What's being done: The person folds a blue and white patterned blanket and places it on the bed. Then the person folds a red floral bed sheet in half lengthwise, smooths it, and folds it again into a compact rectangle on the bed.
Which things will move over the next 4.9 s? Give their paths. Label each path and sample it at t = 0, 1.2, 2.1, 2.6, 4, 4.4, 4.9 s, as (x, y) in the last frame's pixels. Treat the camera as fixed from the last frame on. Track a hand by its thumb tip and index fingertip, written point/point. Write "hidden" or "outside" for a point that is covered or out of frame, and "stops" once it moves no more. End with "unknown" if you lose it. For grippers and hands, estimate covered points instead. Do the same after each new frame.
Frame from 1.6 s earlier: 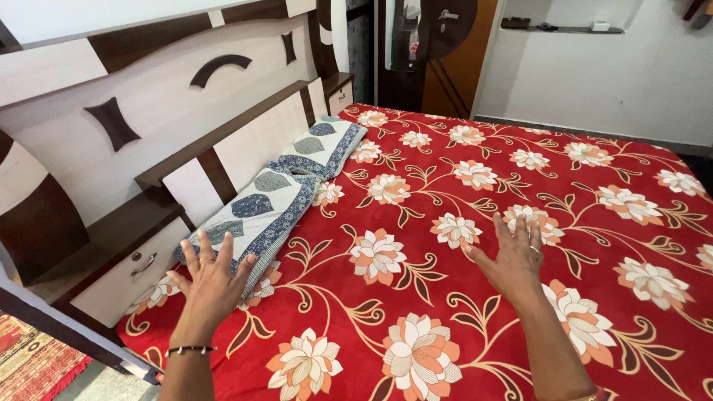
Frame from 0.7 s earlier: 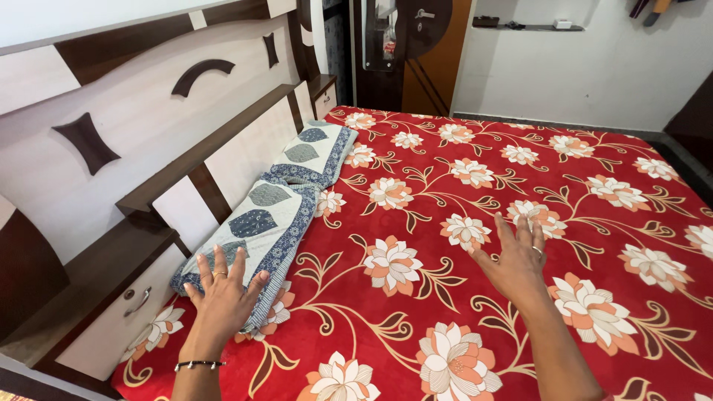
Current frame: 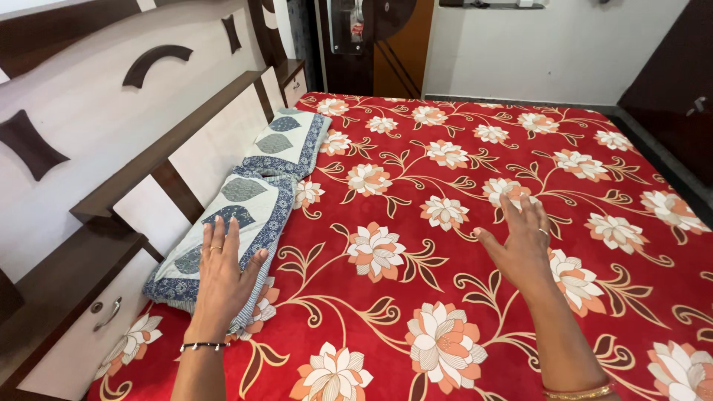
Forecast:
left hand: (267, 252)/(233, 222) (322, 336)/(261, 288) unknown
right hand: (476, 233)/(504, 196) (490, 236)/(508, 191) (563, 164)/(586, 112) (526, 169)/(569, 99) (321, 231)/(340, 202) (283, 236)/(303, 213) (267, 279)/(276, 292)

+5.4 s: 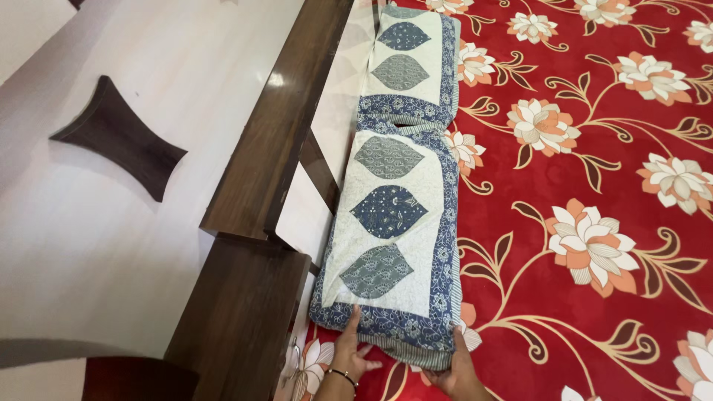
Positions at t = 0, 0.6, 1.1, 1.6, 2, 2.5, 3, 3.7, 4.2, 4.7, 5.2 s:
blue and white patterned pillow: (389, 216) (389, 213) (403, 191) (413, 110) (324, 21) (264, 45) (260, 64) (246, 53) stops
left hand: (356, 305)/(354, 319) (380, 303)/(387, 306) (405, 287)/(379, 272) (407, 212)/(392, 188) (286, 160)/(255, 131) (236, 156)/(220, 145) (224, 171)/(209, 157) (301, 186)/(236, 176) (398, 133)/(373, 98) (398, 124)/(376, 106) (380, 97)/(364, 115)
right hand: (457, 329)/(439, 338) (446, 320)/(433, 321) (455, 239)/(434, 250) (456, 163)/(426, 163) (349, 92)/(332, 92) (302, 88)/(281, 102) (294, 109)/(301, 123) (307, 118)/(318, 115) (387, 112)/(402, 112) (427, 109)/(442, 113) (434, 102)/(449, 100)

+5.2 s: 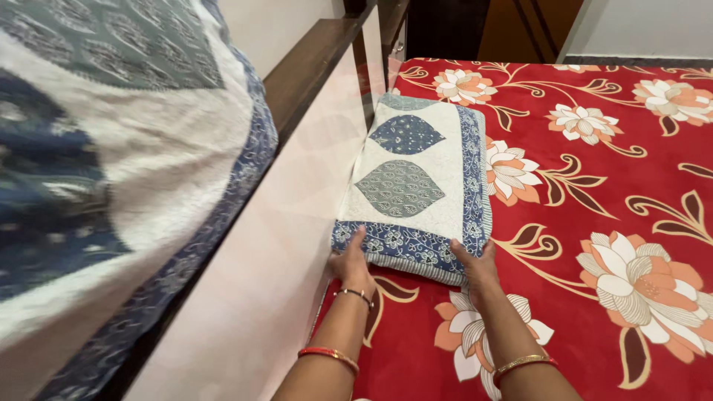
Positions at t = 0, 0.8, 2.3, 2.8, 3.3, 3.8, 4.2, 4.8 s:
blue and white patterned pillow: (412, 174) (452, 115) outside outside stops
left hand: (364, 228)/(340, 249) (437, 152)/(415, 136) outside (276, 43)/(215, 89) outside/(259, 398) outside unknown
right hand: (454, 242)/(478, 235) (465, 215)/(470, 201) (255, 106)/(269, 69) (265, 236)/(278, 204) outside/(424, 359) outside unknown

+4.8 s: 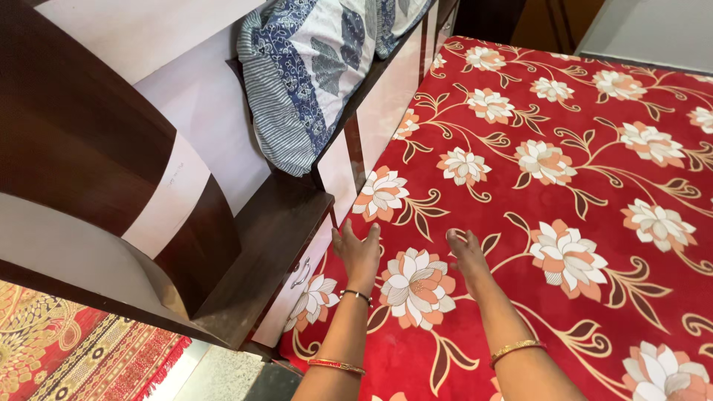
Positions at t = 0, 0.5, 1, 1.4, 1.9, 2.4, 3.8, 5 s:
left hand: (377, 226)/(347, 221) (397, 239)/(366, 227) (450, 291)/(416, 274) (490, 336)/(451, 318) (468, 350)/(433, 340) (467, 335)/(436, 319) (438, 352)/(401, 347) (341, 364)/(310, 366)
right hand: (450, 230)/(469, 232) (515, 264)/(522, 264) (612, 327)/(603, 324) (660, 360)/(659, 364) (623, 360)/(618, 358) (623, 374)/(613, 374) (604, 299)/(598, 296) (364, 325)/(363, 300)

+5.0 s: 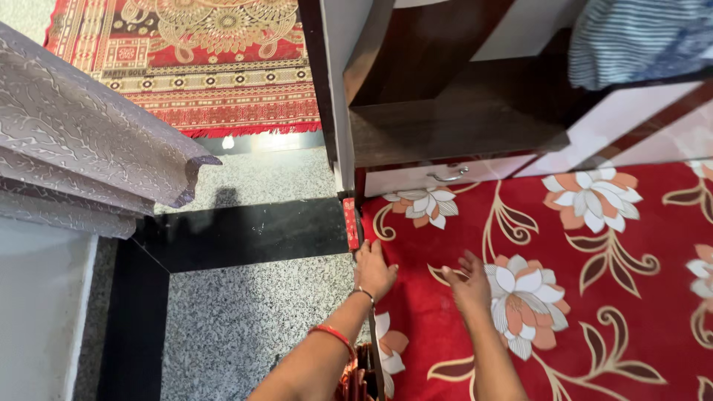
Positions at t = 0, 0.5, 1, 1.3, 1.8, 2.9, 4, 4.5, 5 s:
red floral bed sheet: (557, 284) (557, 284) (509, 253) (512, 255) (528, 254) (561, 276) outside stops
left hand: (395, 267)/(375, 240) (381, 255)/(372, 229) (377, 235)/(371, 232) (378, 235)/(370, 233) (381, 248)/(368, 212) (399, 267)/(398, 261) outside outside outside
right hand: (445, 269)/(465, 253) (399, 210)/(403, 194) (395, 208)/(395, 204) (396, 204)/(398, 201) (395, 228)/(395, 211) (433, 283)/(433, 280) outside outside outside

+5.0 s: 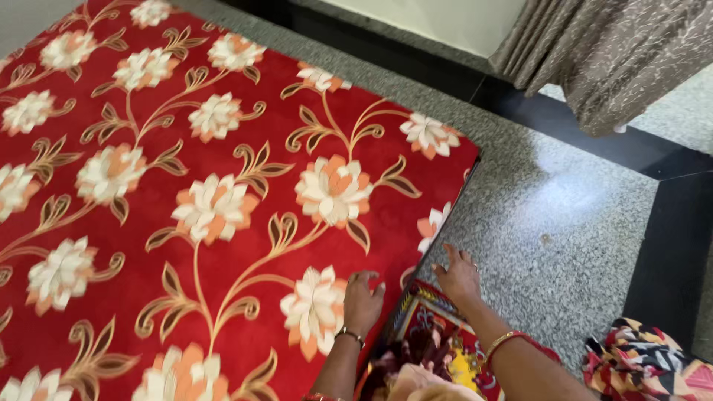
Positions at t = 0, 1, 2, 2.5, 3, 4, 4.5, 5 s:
red floral bed sheet: (189, 189) (189, 189) (346, 90) (339, 98) (337, 102) (329, 94) (333, 82) (298, 108)
left hand: (382, 284)/(375, 276) (442, 143)/(430, 132) (455, 140)/(456, 131) (459, 138)/(456, 132) (471, 179)/(451, 173) (465, 173)/(455, 178) (462, 165)/(452, 172) (453, 179)/(435, 184)
right hand: (434, 268)/(447, 246) (453, 145)/(455, 142) (458, 144)/(461, 142) (460, 170)/(469, 180) (467, 167)/(467, 176) (456, 165)/(462, 176) (452, 152)/(459, 164) (444, 144)/(453, 157)

